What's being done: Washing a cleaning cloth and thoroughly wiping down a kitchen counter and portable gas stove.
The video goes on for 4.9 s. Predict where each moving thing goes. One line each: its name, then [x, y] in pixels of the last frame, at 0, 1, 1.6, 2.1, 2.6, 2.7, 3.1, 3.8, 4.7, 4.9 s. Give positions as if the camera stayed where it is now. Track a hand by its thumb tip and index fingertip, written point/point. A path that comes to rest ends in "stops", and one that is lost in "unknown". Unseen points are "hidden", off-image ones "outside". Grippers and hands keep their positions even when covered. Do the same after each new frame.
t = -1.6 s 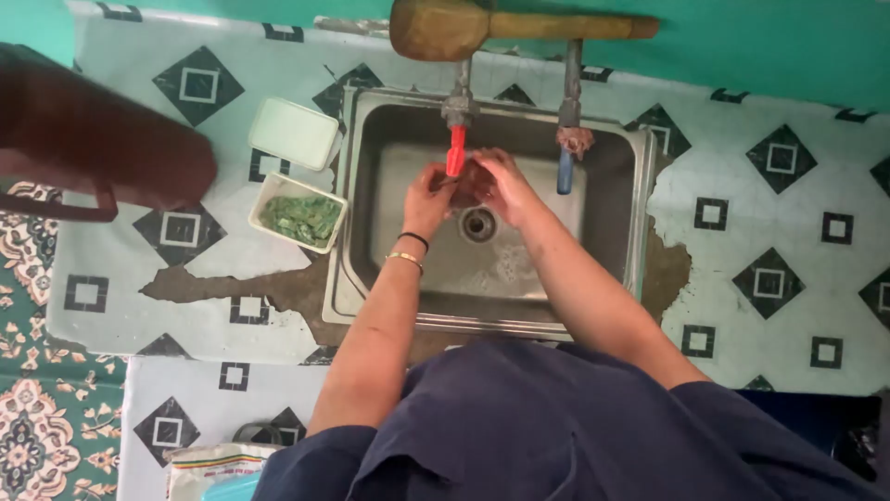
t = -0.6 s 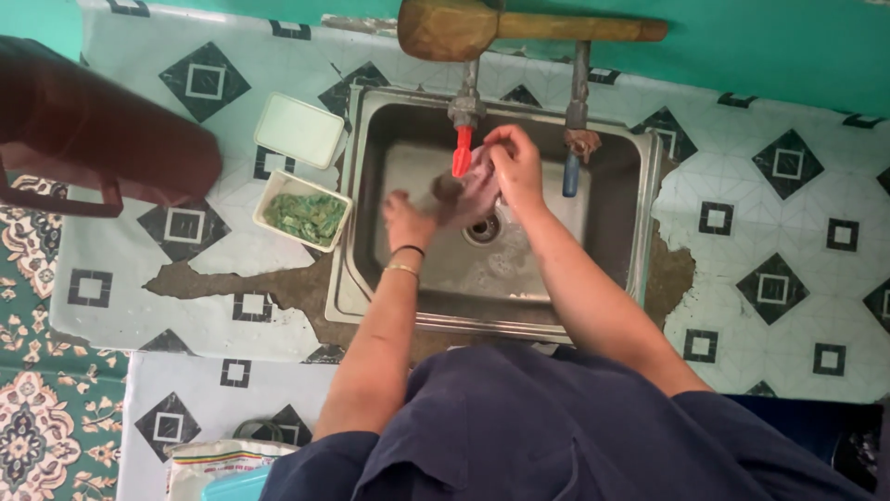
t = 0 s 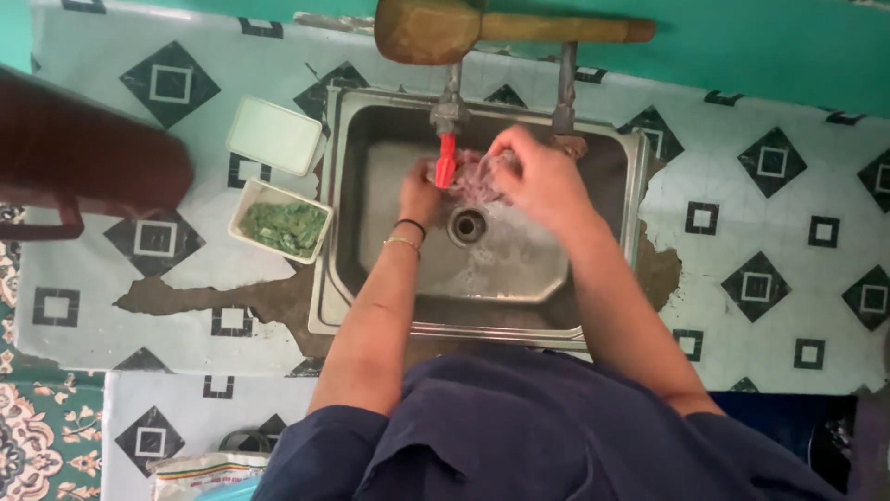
pink cleaning cloth: [473, 178] [413, 180] [459, 193] [441, 173] [459, 205] [459, 197] [452, 176] [455, 181] [500, 226] [495, 241]
left hand: [446, 174]/[437, 166] [388, 184]/[401, 175] [442, 166]/[453, 168] [410, 155]/[408, 154] [449, 153]/[451, 148] [464, 169]/[459, 159] [420, 158]/[419, 155] [438, 172]/[434, 163] [513, 269]/[512, 266] [521, 287]/[520, 284]
right hand: [493, 167]/[500, 155] [456, 162]/[459, 138] [468, 174]/[463, 166] [455, 209]/[454, 147] [450, 203]/[445, 200] [463, 201]/[455, 205] [472, 153]/[463, 148] [482, 146]/[473, 162] [445, 211]/[463, 228] [446, 235]/[471, 243]

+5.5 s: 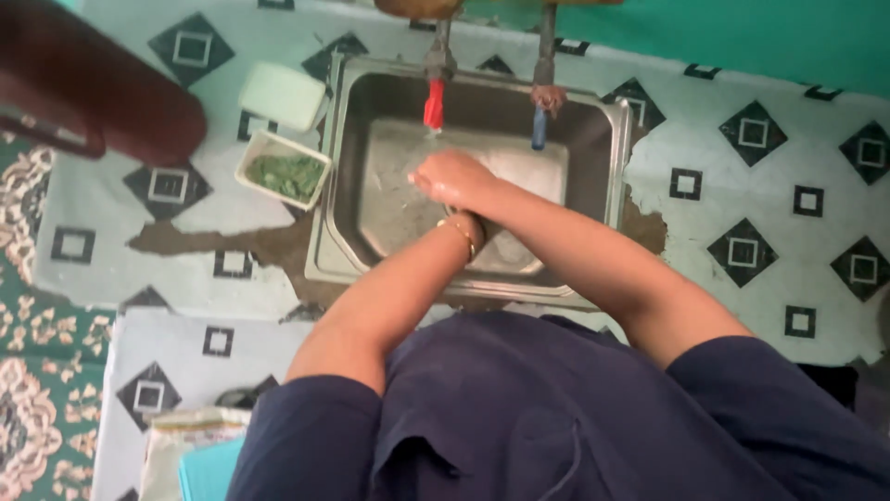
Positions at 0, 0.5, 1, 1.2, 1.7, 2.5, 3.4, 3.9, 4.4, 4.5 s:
pink cleaning cloth: [484, 206] [489, 222] [449, 192] [418, 200] [425, 194] [618, 397] outside outside outside outside
left hand: [506, 223]/[504, 220] [509, 218]/[507, 213] [428, 194]/[431, 173] [382, 164]/[382, 156] [399, 150]/[407, 147] [622, 376]/[622, 368] outside outside outside outside
right hand: [412, 180]/[433, 188] [437, 147]/[445, 158] [448, 132]/[436, 118] [422, 142]/[412, 114] [437, 118]/[442, 116] [617, 397]/[638, 391] outside outside outside outside

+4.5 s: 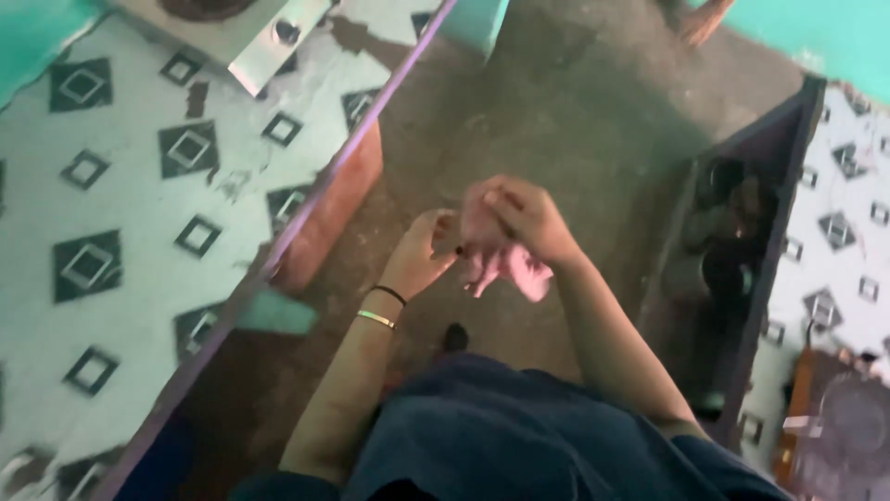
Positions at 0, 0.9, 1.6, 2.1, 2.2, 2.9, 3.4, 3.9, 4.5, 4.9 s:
pink cleaning cloth: [501, 253] outside outside outside outside outside outside outside outside outside
left hand: [459, 253]/[455, 222] outside outside outside outside outside outside outside outside outside
right hand: [496, 191]/[486, 189] outside outside outside outside outside outside outside outside outside

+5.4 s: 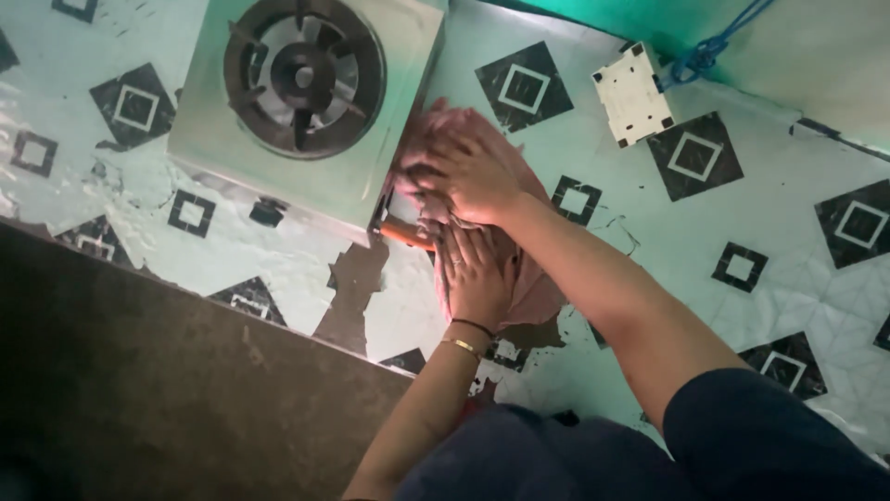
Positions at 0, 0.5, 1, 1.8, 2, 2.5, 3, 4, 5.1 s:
pink cleaning cloth: [484, 223] [486, 291] [415, 319] [523, 396] [636, 416] [805, 461] [844, 500] [587, 293] [572, 275]
white power socket box with blue cord: [633, 95] [633, 95] [633, 95] [633, 95] [633, 95] [633, 95] [633, 95] [633, 95] [607, 56]
left hand: [511, 260]/[469, 223] [507, 337]/[482, 300] [426, 376]/[406, 341] [532, 436]/[526, 426] [631, 464]/[640, 447] outside/[793, 485] outside/[818, 499] [555, 292]/[572, 264] [541, 296]/[544, 287]
right hand: [438, 203]/[429, 189] [459, 273]/[454, 251] [383, 317]/[379, 278] [529, 430]/[509, 412] [626, 469]/[631, 424] outside/[810, 476] outside [677, 178]/[692, 156] [577, 113]/[612, 85]

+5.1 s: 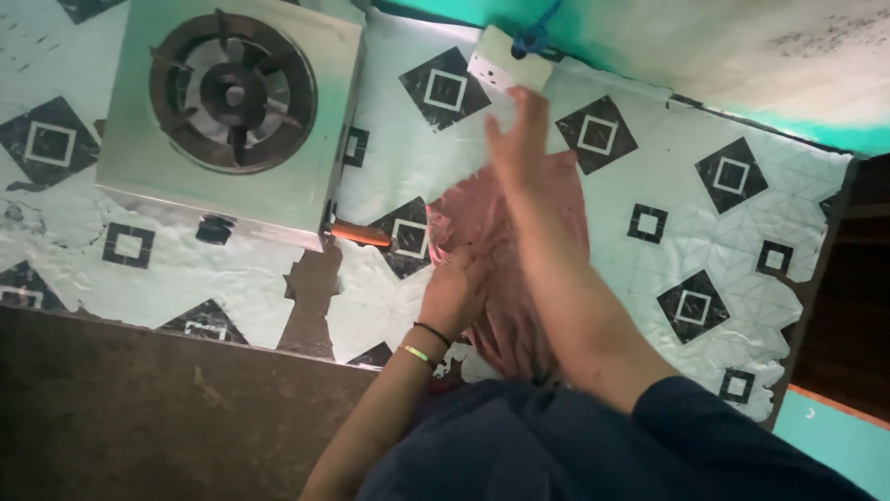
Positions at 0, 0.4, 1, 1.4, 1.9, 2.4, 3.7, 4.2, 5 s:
pink cleaning cloth: [508, 257] [510, 251] [475, 163] [453, 145] [438, 192] [541, 301] [601, 343] [400, 330] [291, 291]
left hand: [483, 281]/[485, 272] [516, 271]/[489, 224] [478, 132]/[465, 88] [429, 61]/[409, 22] [418, 168]/[384, 137] [528, 277]/[494, 250] [597, 345]/[599, 310] [387, 332]/[372, 301] [248, 220]/[228, 204]
right hand: [489, 116]/[514, 89] [528, 226]/[544, 193] [467, 184]/[490, 145] [421, 128]/[441, 78] [426, 231]/[435, 174] [547, 341]/[553, 293] [572, 390]/[603, 350] [387, 393]/[394, 343] [237, 281]/[252, 233]

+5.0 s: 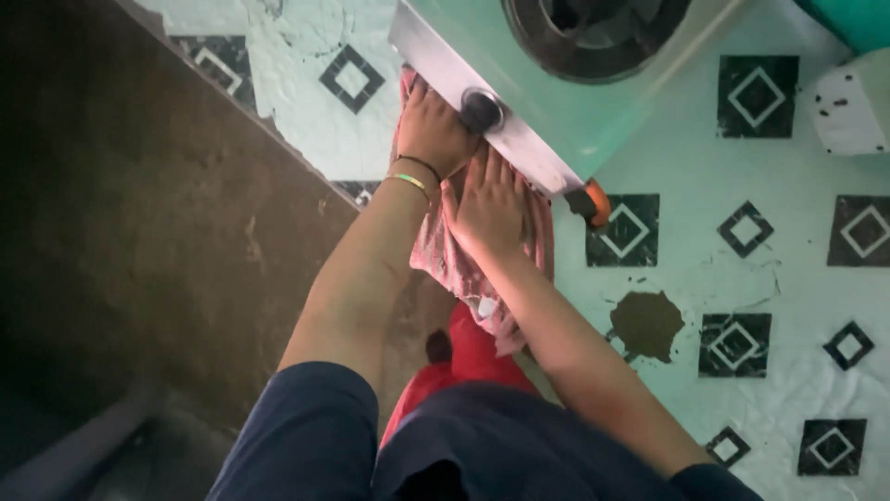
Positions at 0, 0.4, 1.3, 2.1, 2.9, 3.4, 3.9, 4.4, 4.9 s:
pink cleaning cloth: [480, 223] [461, 213] outside outside outside outside outside outside outside
left hand: [480, 126]/[467, 97] [447, 129]/[440, 91] outside outside outside outside outside outside outside
right hand: [442, 184]/[483, 143] [417, 194]/[455, 146] outside outside outside outside outside outside outside

